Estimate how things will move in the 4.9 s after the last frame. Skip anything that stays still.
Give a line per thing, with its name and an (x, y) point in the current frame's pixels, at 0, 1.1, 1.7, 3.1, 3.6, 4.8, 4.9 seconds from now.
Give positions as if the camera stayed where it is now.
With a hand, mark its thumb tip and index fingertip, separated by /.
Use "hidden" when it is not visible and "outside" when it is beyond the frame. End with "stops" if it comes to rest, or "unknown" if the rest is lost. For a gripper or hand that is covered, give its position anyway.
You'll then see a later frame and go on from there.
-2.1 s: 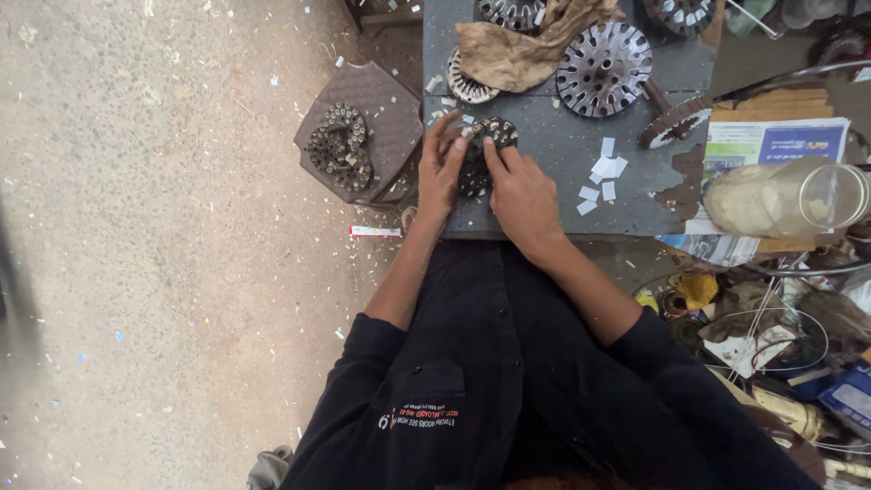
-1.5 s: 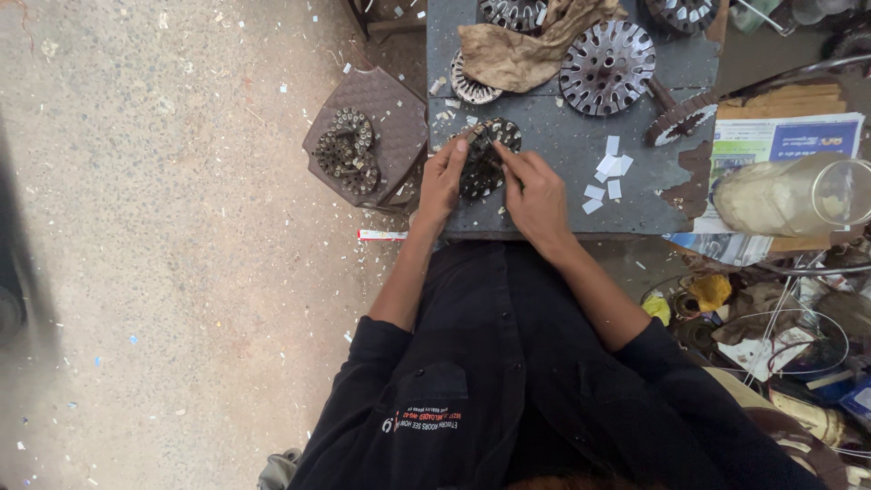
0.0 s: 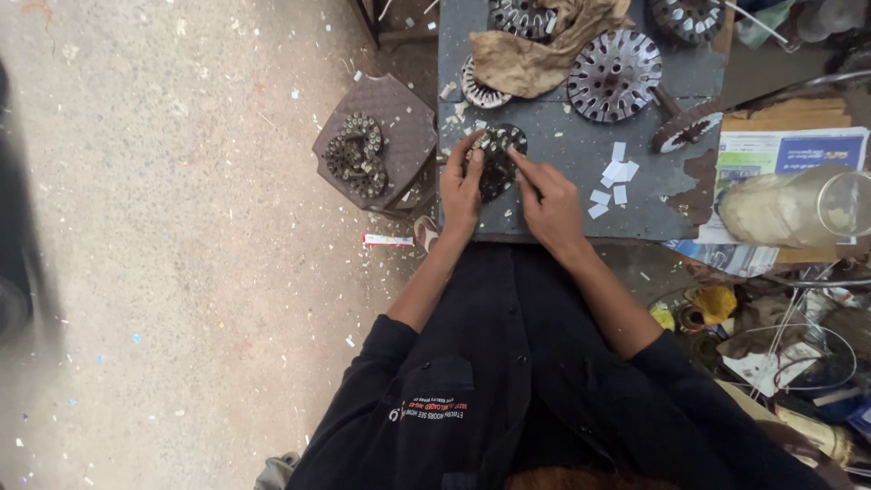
green-handled screwdriver: (524, 178) (530, 187) (527, 186) (520, 190) (521, 200) hidden hidden
left hand: (479, 152)/(482, 133) (478, 150)/(482, 144) (481, 155)/(493, 143) (475, 137)/(477, 123) (491, 154)/(491, 134) (457, 153)/(479, 136) (463, 151)/(480, 140)
right hand: (520, 175)/(512, 147) (525, 188)/(517, 159) (518, 182)/(511, 155) (518, 194)/(508, 163) (517, 200)/(510, 173) (507, 185)/(492, 148) (507, 180)/(491, 150)

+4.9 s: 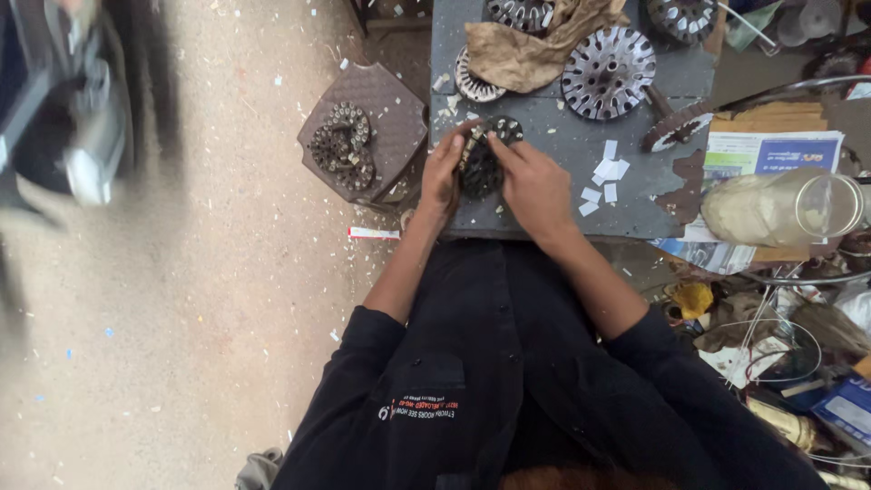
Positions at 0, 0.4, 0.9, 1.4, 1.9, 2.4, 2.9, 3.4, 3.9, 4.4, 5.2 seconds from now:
green-handled screwdriver: hidden (529, 167) (521, 168) (513, 170) (511, 174) (514, 166) (516, 171) (518, 177) (521, 168) stops
left hand: (458, 135)/(475, 122) (463, 124)/(468, 114) (477, 134)/(486, 124) (468, 127)/(479, 114) (462, 117)/(482, 111) (470, 126)/(486, 117) (464, 129)/(480, 119) (471, 123)/(480, 118) (469, 124)/(483, 121) (473, 139)/(475, 126) (479, 137)/(481, 127)
right hand: (506, 165)/(489, 134) (521, 163)/(516, 135) (513, 177)/(500, 137) (512, 176)/(502, 148) (511, 177)/(498, 148) (509, 162)/(501, 131) (497, 171)/(488, 132) (514, 183)/(509, 155) (514, 166)/(509, 141) (511, 171)/(503, 147) (513, 168)/(509, 142)

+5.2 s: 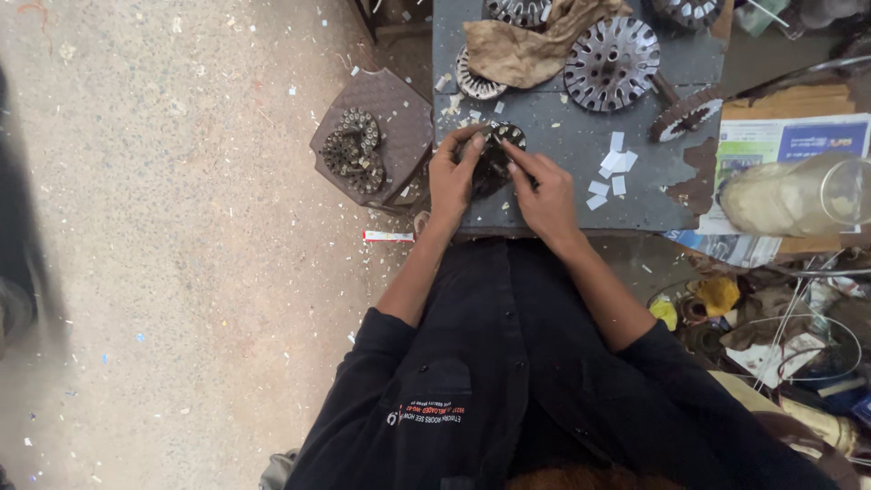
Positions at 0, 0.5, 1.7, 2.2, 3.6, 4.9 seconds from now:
green-handled screwdriver: (521, 167) (510, 170) hidden (500, 166) (511, 160) (499, 177)
left hand: (480, 140)/(483, 130) (472, 138)/(480, 137) (471, 146)/(482, 141) (474, 150)/(481, 141) (460, 156)/(466, 144) (465, 142)/(480, 137)
right hand: (514, 170)/(509, 144) (504, 167)/(496, 142) (503, 164)/(493, 141) (502, 170)/(491, 150) (506, 164)/(489, 148) (493, 172)/(489, 144)

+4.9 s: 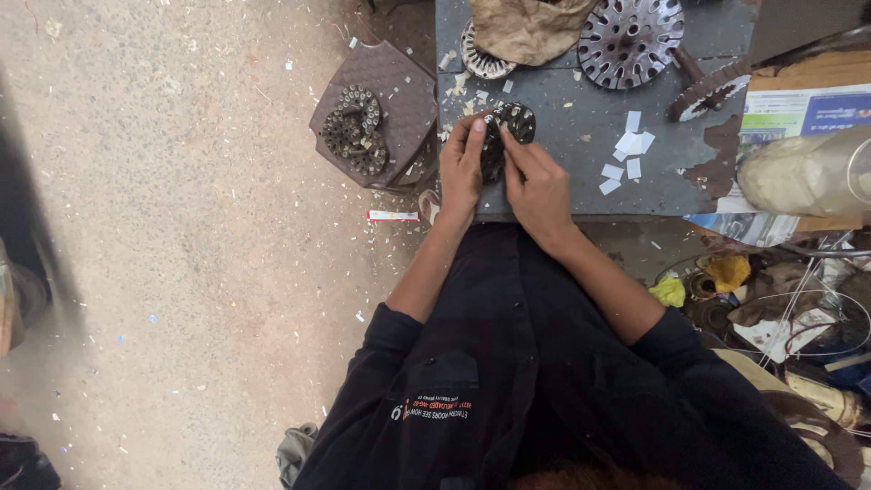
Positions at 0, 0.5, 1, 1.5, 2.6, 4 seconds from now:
green-handled screwdriver: (514, 159) (523, 155) (531, 151) (536, 156) (520, 152) hidden
left hand: (478, 122)/(492, 116) (482, 124)/(492, 116) (479, 133)/(488, 122) (479, 139)/(490, 126) (459, 147)/(470, 133) (482, 125)/(487, 115)
right hand: (508, 155)/(504, 125) (512, 152)/(508, 123) (532, 154)/(523, 130) (535, 161)/(525, 137) (515, 157)/(499, 147) (514, 154)/(498, 128)

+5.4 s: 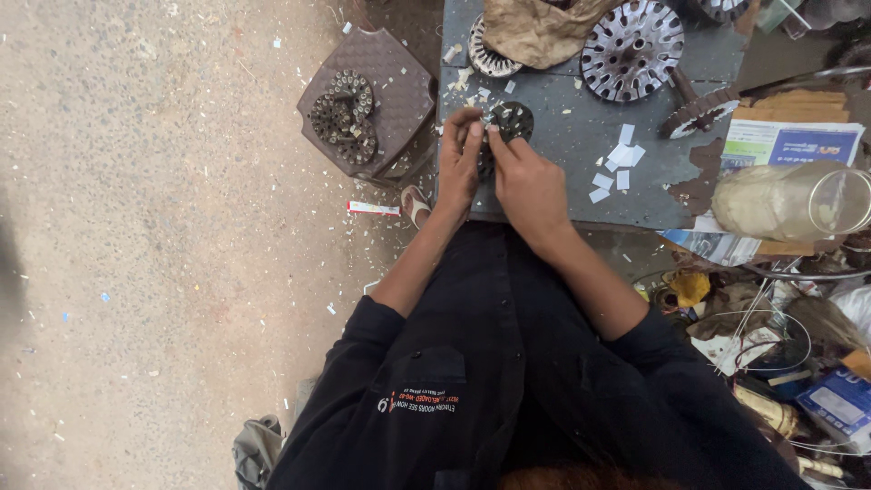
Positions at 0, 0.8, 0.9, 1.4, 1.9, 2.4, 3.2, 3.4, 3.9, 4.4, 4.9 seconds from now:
green-handled screwdriver: hidden hidden (512, 126) (523, 155) (538, 153) (534, 152) (527, 150) (523, 154) (526, 153) (523, 149) (519, 144)
left hand: (477, 128)/(478, 116) (474, 135)/(478, 127) (476, 136)/(479, 128) (474, 137)/(475, 118) (476, 130)/(481, 112) (488, 121)/(499, 109) (486, 125)/(497, 115) (488, 125)/(495, 117) (486, 124)/(492, 118) stops
right hand: (498, 158)/(492, 129) (525, 143)/(500, 129) (517, 135)/(505, 124) (519, 157)/(513, 137) (532, 147)/(528, 121) (512, 161)/(508, 130) (524, 154)/(521, 129) (517, 155)/(513, 130) (520, 151)/(517, 127) (514, 151)/(508, 124) (533, 145)/(513, 126)

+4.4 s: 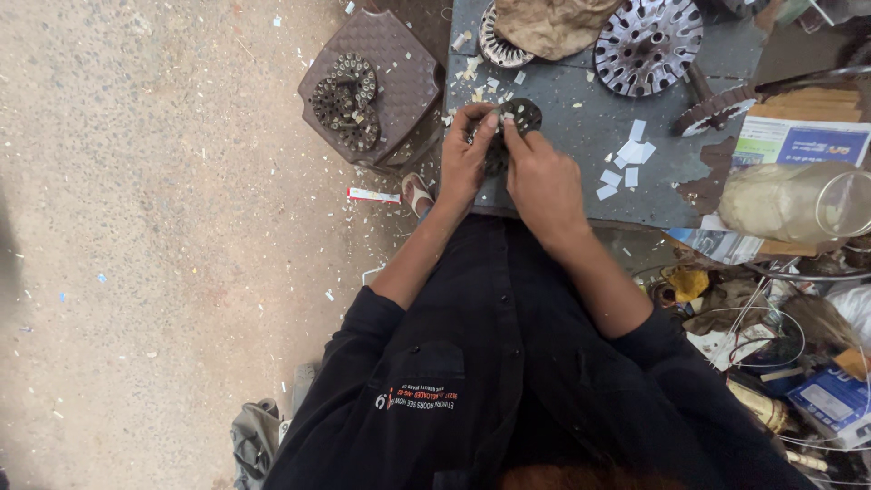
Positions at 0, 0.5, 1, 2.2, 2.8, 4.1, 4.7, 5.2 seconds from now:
dark round slotted fan stator: (508, 133) (505, 137) (501, 148) (492, 135) (495, 124) (506, 118) (504, 124) (481, 113)
green-handled screwdriver: (526, 144) (523, 139) (521, 133) (512, 118) (545, 141) (589, 134) (574, 137) (574, 137)
left hand: (491, 120)/(491, 112) (484, 122)/(489, 114) (483, 126)/(491, 120) (480, 119)/(474, 106) (481, 110)/(481, 95) (499, 104)/(493, 81) (501, 103)/(503, 83) (483, 99)/(477, 80)
right hand: (516, 146)/(510, 118) (536, 141)/(515, 120) (527, 142)/(516, 127) (509, 129)/(496, 116) (540, 143)/(535, 124) (579, 132)/(583, 103) (628, 34)/outside unknown

